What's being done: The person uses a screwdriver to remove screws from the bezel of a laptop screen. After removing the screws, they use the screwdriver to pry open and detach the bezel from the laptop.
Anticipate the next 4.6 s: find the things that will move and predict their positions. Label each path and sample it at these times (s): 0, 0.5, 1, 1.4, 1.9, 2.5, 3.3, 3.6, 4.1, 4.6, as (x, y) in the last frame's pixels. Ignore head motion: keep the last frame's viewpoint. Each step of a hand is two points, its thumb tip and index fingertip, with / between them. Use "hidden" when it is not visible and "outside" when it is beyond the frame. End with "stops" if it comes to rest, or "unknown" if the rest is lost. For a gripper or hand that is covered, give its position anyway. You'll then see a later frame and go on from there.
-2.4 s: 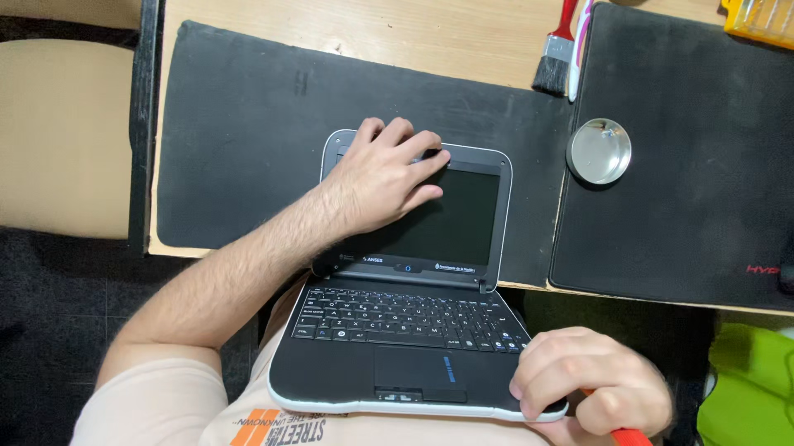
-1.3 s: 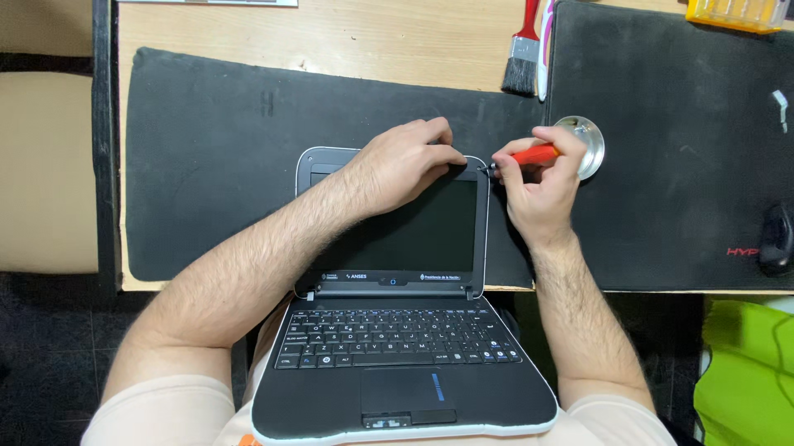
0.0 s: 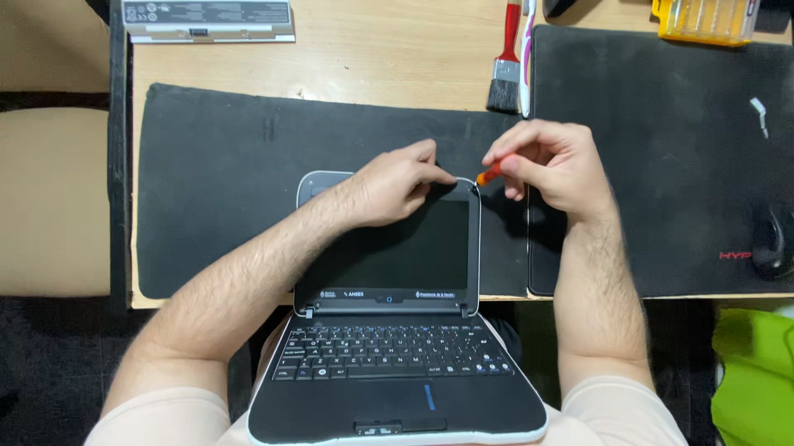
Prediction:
red and orange screwdriver: (496, 171) (491, 176) (497, 165) (497, 163) (485, 156) (487, 154) (486, 158) (496, 160) (495, 161) (494, 154)
right hand: (498, 162)/(499, 156) (500, 175)/(486, 171) (504, 175)/(491, 144) (491, 171)/(485, 148) (502, 140)/(472, 128) (475, 163)/(475, 139) (468, 180)/(478, 155) (482, 185)/(491, 147) (481, 175)/(482, 154) (486, 163)/(479, 141)

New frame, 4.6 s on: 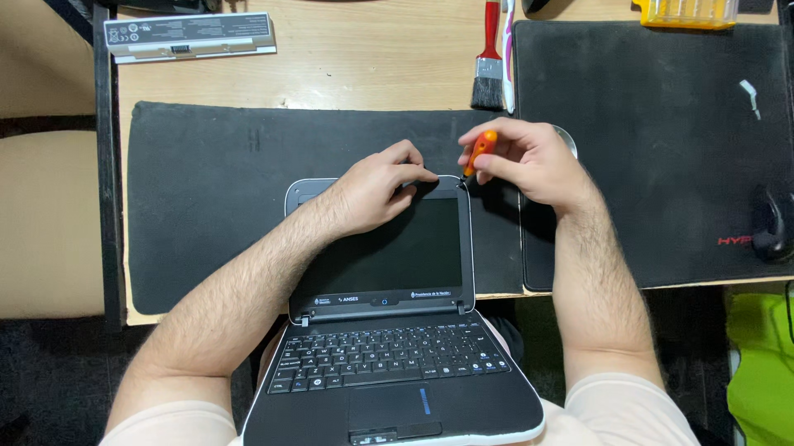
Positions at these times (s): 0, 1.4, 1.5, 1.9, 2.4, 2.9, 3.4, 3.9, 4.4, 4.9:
red and orange screwdriver: (479, 154) (486, 136) (471, 166) (455, 183) (555, 130) (513, 136) (530, 119) (413, 161) (293, 157) (291, 162)
left hand: (412, 188)/(430, 180) (432, 180)/(439, 181) (431, 180)/(442, 180) (430, 185)/(437, 190) (428, 185)/(433, 186) (427, 186)/(432, 186) (424, 184)/(433, 179) (287, 180)/(295, 186) (287, 185)/(286, 192) (289, 184)/(291, 192)
right hand: (472, 163)/(464, 141) (473, 156)/(471, 138) (446, 177)/(439, 155) (437, 184)/(435, 183) (541, 141)/(545, 134) (504, 140)/(504, 134) (508, 119)/(505, 107) (399, 175)/(393, 136) (287, 180)/(274, 140) (285, 178)/(271, 150)

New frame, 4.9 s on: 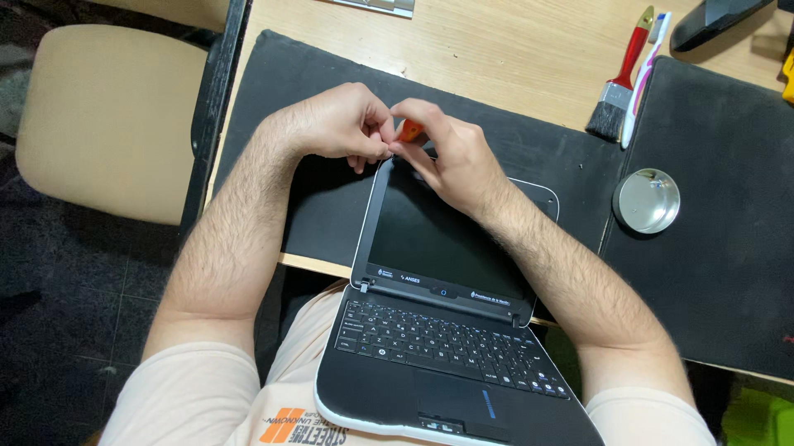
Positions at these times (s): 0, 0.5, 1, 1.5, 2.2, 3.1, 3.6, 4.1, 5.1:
red and orange screwdriver: (408, 131) (411, 145) (409, 137) (416, 135) (420, 129) (422, 115) (419, 119) (416, 124) (412, 124)
right hand: (395, 145)/(397, 114) (390, 163)/(410, 123) (418, 121)/(402, 122) (430, 122)/(414, 100) (424, 120)/(420, 102) (436, 102)/(413, 85) (428, 108)/(406, 89) (426, 116)/(402, 89) (427, 118)/(399, 91)

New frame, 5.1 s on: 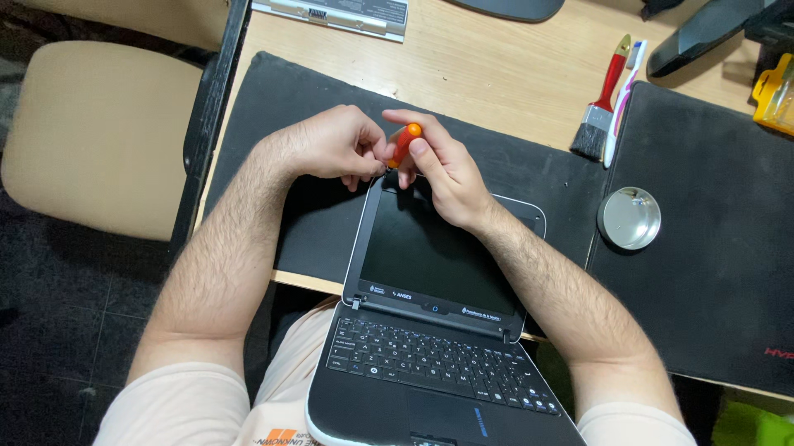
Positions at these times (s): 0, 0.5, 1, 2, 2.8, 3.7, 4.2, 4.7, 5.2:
red and orange screwdriver: (403, 145) (402, 156) (403, 148) (626, 152) (604, 161) (541, 321) (536, 330) (537, 343) (544, 351)
left hand: (379, 174)/(381, 175) (378, 173)/(380, 176) (381, 173)/(382, 175) (401, 149)/(405, 150) (399, 148)/(404, 148) (418, 167)/(413, 171) stops
right hand: (417, 140)/(390, 114) (400, 161)/(395, 120) (416, 135)/(391, 117) (586, 169)/(596, 163) (575, 170)/(587, 171) (513, 327)/(545, 301) (526, 342)/(523, 313) (549, 358)/(551, 336) (562, 375)/(537, 334)

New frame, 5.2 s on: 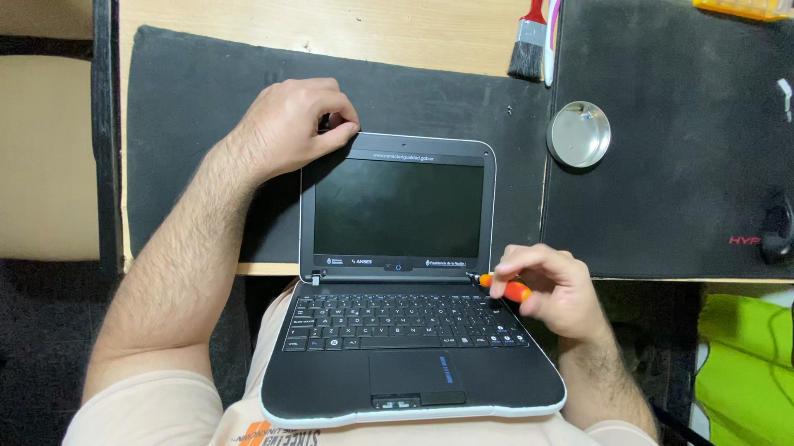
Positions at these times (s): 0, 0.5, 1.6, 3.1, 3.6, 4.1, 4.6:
red and orange screwdriver: (505, 287) (502, 286) (500, 282) (532, 246) (551, 97) (561, 84) (448, 149)
right hand: (523, 308)/(497, 272) (511, 310)/(514, 285) (515, 295)/(495, 282) (557, 244)/(537, 233) (522, 106)/(529, 102) (529, 94)/(535, 91) (411, 176)/(436, 125)

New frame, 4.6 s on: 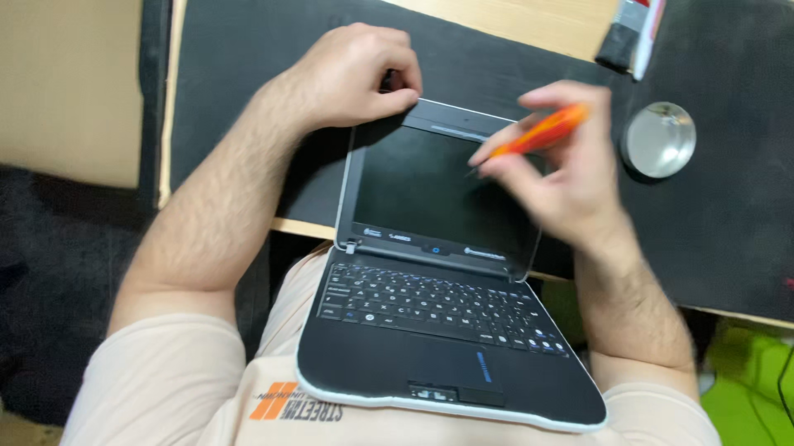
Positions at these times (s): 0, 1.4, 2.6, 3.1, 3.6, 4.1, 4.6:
red and orange screwdriver: (536, 136) (360, 254) (361, 244) (358, 247) (363, 250) (353, 234) (358, 236)
right hand: (485, 159)/(532, 108) (355, 270)/(324, 259) (351, 261)/(347, 258) (355, 248)/(323, 242) (357, 268)/(350, 259) (357, 230)/(330, 242) (355, 252)/(353, 233)

